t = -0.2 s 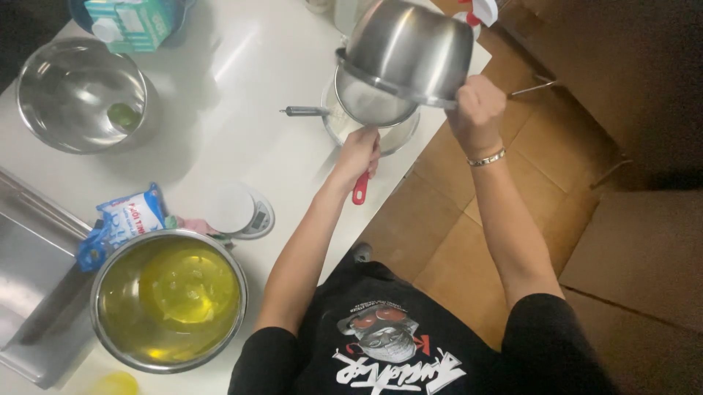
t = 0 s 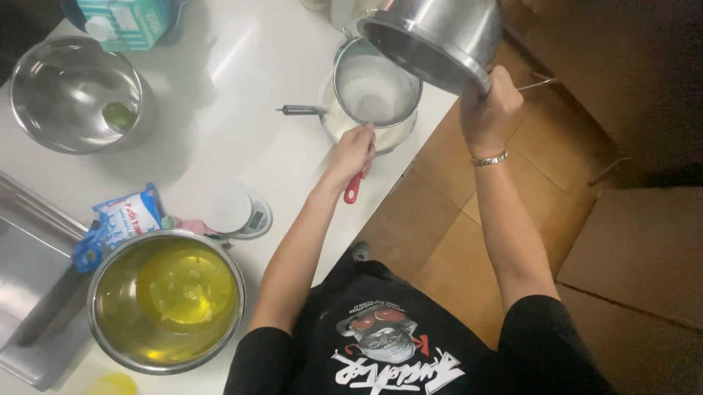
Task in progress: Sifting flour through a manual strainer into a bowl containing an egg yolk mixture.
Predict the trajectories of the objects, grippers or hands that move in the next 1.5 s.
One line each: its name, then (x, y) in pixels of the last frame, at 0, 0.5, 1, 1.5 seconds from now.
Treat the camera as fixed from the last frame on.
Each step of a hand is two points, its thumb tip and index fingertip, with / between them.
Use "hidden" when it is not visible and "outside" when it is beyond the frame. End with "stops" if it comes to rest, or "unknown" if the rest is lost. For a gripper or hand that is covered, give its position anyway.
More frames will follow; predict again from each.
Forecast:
flour-dusted steel bowl: (432, 38) (395, 58) (386, 68) (502, 33)
mesh strainer with red handle: (377, 86) (371, 111) (365, 122) (367, 84)
right hand: (474, 66)/(485, 88) (438, 91)/(457, 102) (430, 106)/(439, 111) (519, 69)/(518, 63)

